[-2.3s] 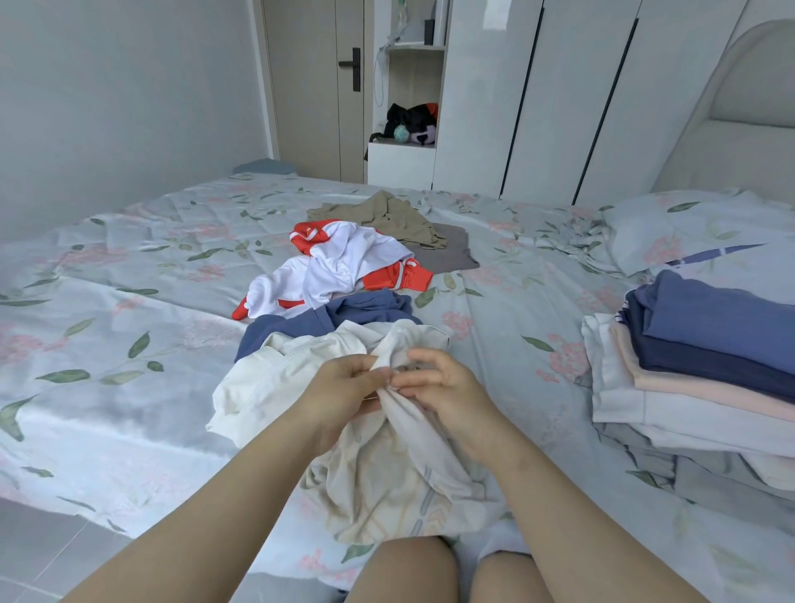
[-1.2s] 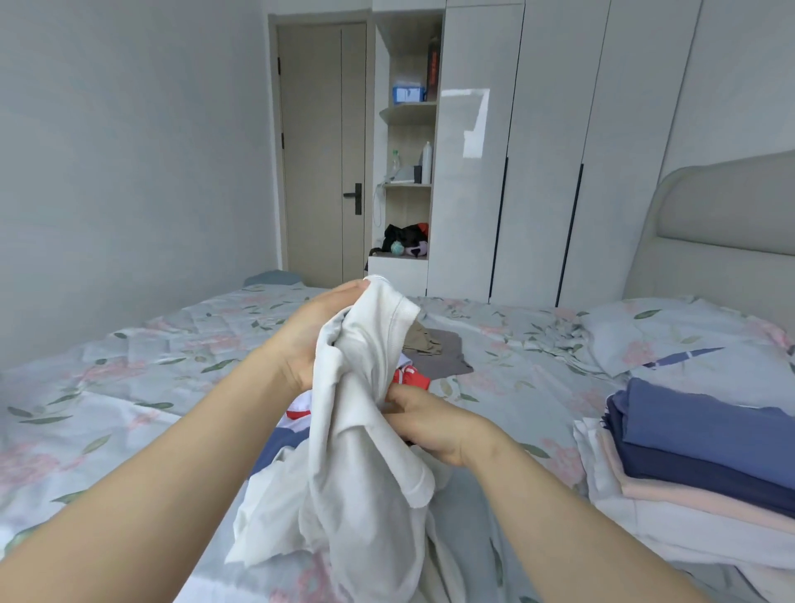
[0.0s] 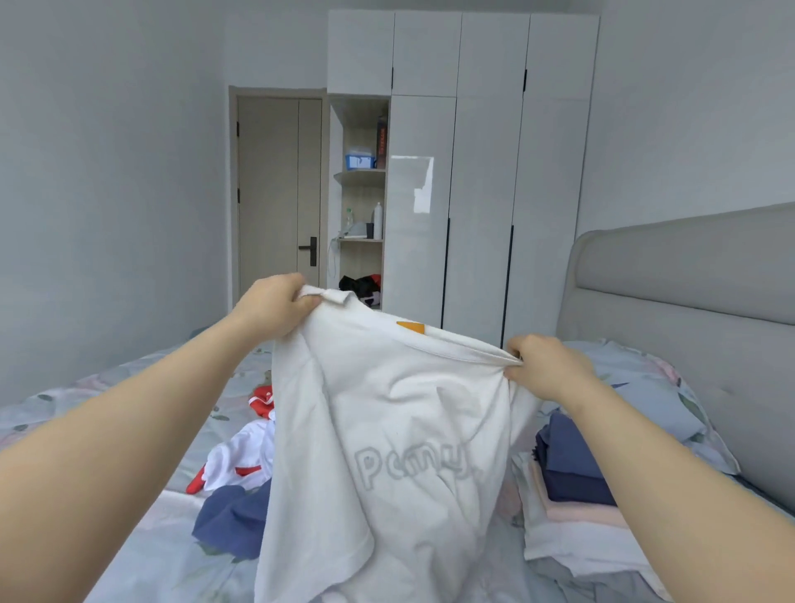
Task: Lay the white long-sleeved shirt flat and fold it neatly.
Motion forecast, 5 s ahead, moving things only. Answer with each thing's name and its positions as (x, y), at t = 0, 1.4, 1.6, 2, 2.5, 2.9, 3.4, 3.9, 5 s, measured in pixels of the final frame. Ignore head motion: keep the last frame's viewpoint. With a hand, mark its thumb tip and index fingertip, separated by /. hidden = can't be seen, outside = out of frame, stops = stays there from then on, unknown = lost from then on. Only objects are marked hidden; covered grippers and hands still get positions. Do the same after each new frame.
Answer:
white printed shirt: (391, 460) (389, 521) (386, 526) (384, 508) (420, 512) (425, 436) (418, 408) (461, 393) (413, 510)
left hand: (311, 294)/(293, 305) (340, 341)/(330, 359) (368, 344)/(358, 365) (343, 336)/(351, 351) (317, 352)/(321, 367) (304, 262)/(340, 260) (228, 97)/(261, 101) (212, 0)/(245, 5) (354, 395)/(359, 401)
right hand: (512, 364)/(515, 368) (494, 372)/(501, 383) (428, 429)/(422, 417) (402, 455)/(398, 461) (518, 403)/(505, 409) (556, 267)/(559, 270) (655, 125)/(654, 118) (725, 49)/(705, 45) (475, 406)/(466, 405)

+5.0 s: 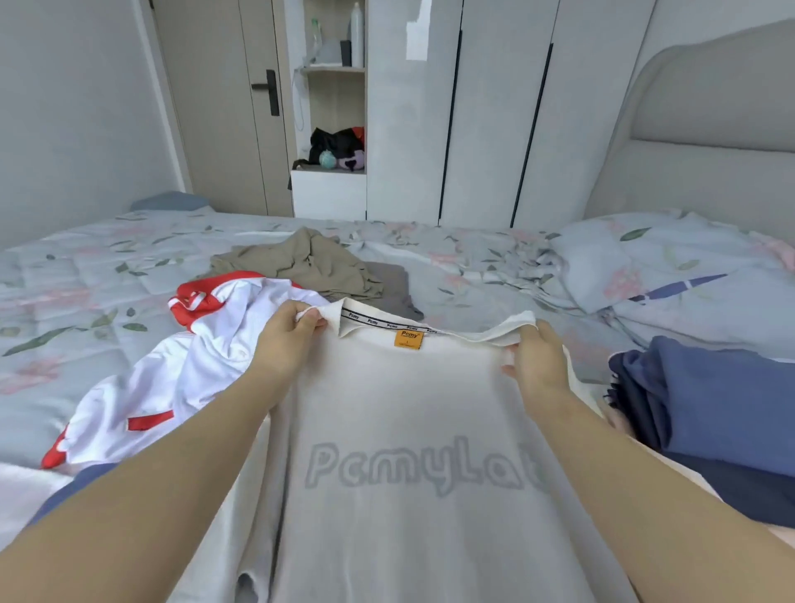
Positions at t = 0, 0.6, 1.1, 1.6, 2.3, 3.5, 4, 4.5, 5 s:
white printed shirt: (416, 497) (400, 477) (387, 510) (365, 510) (360, 508) (364, 552) (368, 572) (412, 567) (405, 563)
left hand: (312, 308)/(321, 320) (368, 386)/(364, 347) (295, 416)/(273, 418) (197, 357)/(194, 360) (190, 416)/(171, 411) (126, 496)/(133, 499) (286, 471)/(292, 419) (409, 519)/(386, 467) (405, 530)/(388, 464)
right hand: (522, 326)/(505, 321) (439, 383)/(449, 345) (380, 425)/(381, 403) (380, 427)/(381, 404) (378, 428)/(380, 403) (378, 501)/(385, 461) (404, 502)/(400, 471) (553, 464)/(564, 445) (565, 466)/(572, 439)

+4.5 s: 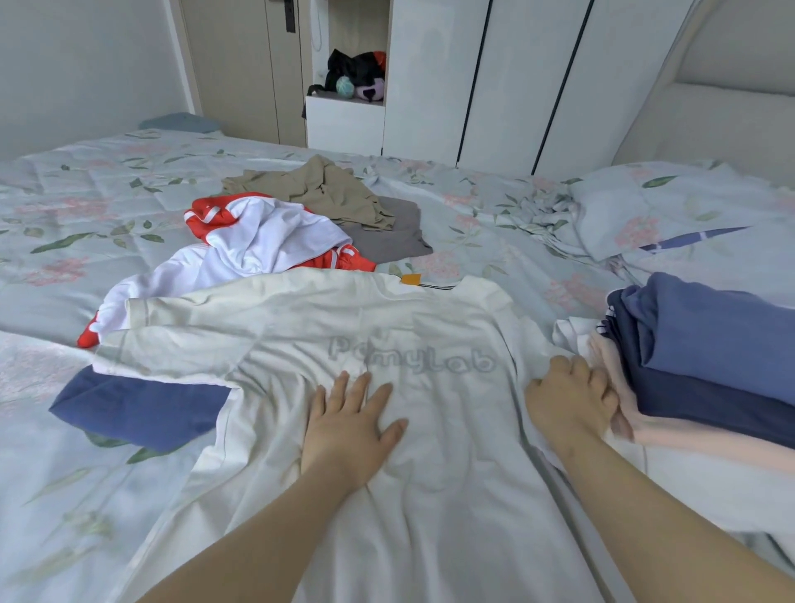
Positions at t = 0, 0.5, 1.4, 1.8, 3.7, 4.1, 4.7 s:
white printed shirt: (404, 454) (398, 449) (406, 446) (405, 446) (407, 442) (398, 442) (398, 436)
left hand: (405, 413)/(387, 373) (401, 417)/(389, 370) (401, 417)/(390, 371) (401, 417)/(390, 371) (400, 418)/(388, 372) (385, 396)/(383, 375) (402, 343)/(409, 336)
right hand: (541, 381)/(554, 367) (552, 384)/(562, 363) (543, 355)/(537, 357) (529, 365)/(537, 370) (669, 313)/(659, 305) (496, 301)/(490, 305) (513, 383)/(527, 383)

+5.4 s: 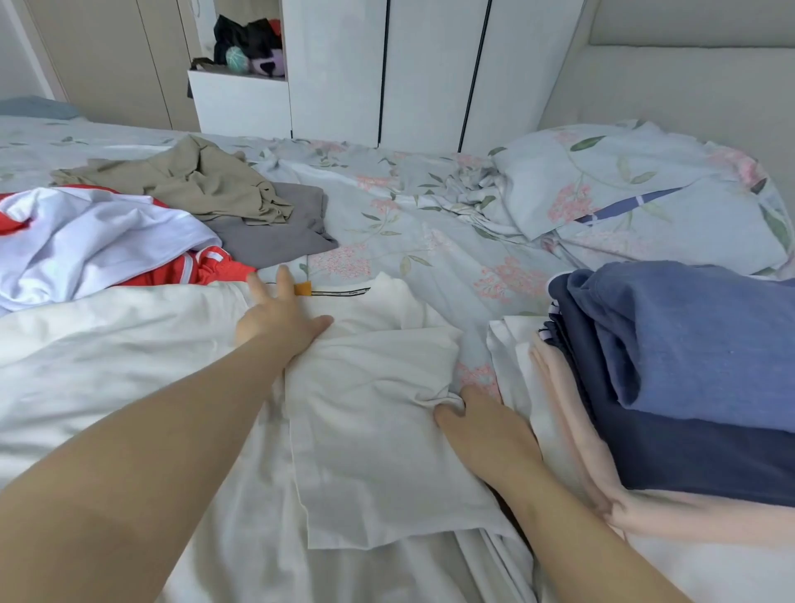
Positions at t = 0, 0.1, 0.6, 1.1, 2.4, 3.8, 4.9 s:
white printed shirt: (292, 491) (289, 488) (218, 488) (238, 491) (256, 553) outside outside
left hand: (331, 316)/(284, 269) (321, 316)/(270, 281) (197, 287)/(179, 277) (348, 310)/(362, 281) (369, 406)/(357, 357) outside outside
right hand: (443, 394)/(452, 409) (442, 393)/(448, 408) (393, 367)/(403, 392) (394, 406)/(410, 420) (490, 487)/(472, 426) outside outside

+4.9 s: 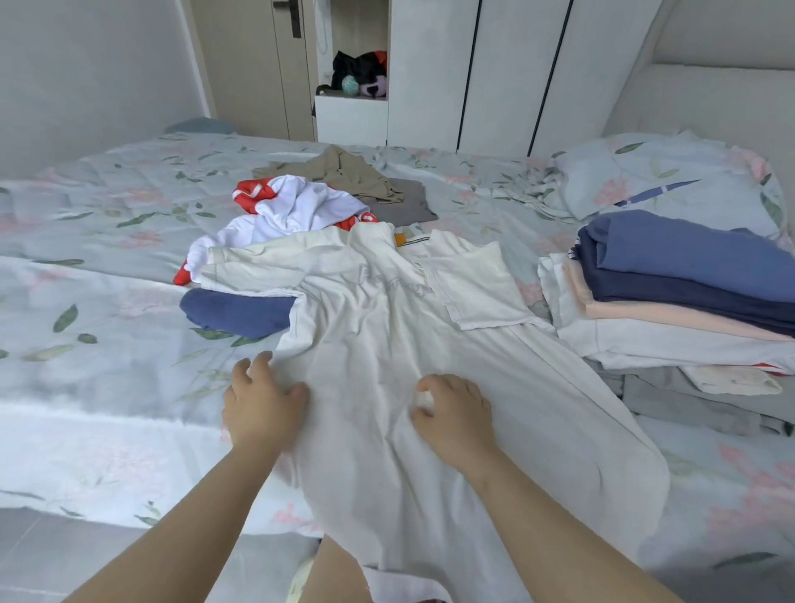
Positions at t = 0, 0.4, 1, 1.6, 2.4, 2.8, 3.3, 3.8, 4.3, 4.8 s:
white printed shirt: (416, 379) (397, 368) (395, 367) (395, 357) (387, 350) (394, 343) (397, 345) (384, 346) (382, 340) (380, 333)
left hand: (296, 384)/(268, 351) (230, 361)/(238, 367) (249, 472)/(277, 435) (254, 361)/(239, 376) (226, 255)/(202, 272) (220, 241)/(218, 232) (325, 245)/(325, 243) (268, 257)/(267, 259) (300, 226)/(283, 227) (301, 224)/(296, 217)
right hand: (419, 398)/(418, 379) (399, 390)/(403, 377) (396, 392)/(400, 378) (385, 383)/(392, 359) (350, 313)/(360, 302) (350, 313)/(360, 301) (380, 303)/(381, 300) (374, 300)/(376, 295) (380, 286)/(384, 296) (361, 225)/(370, 230)

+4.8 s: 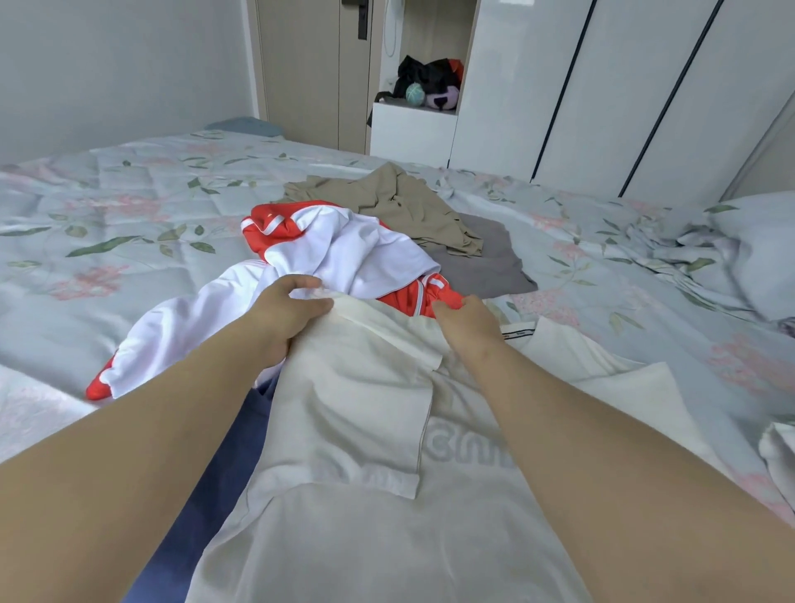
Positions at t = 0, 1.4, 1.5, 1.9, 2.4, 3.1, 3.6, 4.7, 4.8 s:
white printed shirt: (447, 522) (482, 593) (481, 594) (506, 580) outside outside outside outside outside
left hand: (333, 295)/(326, 283) (220, 369)/(244, 363) (224, 362)/(247, 358) (298, 335)/(289, 342) (399, 275)/(409, 278) (617, 418)/(626, 392) outside outside outside
right hand: (432, 304)/(443, 308) (236, 489)/(293, 450) (273, 493)/(295, 464) (318, 482)/(344, 478) (457, 478)/(435, 470) outside/(773, 542) outside outside outside

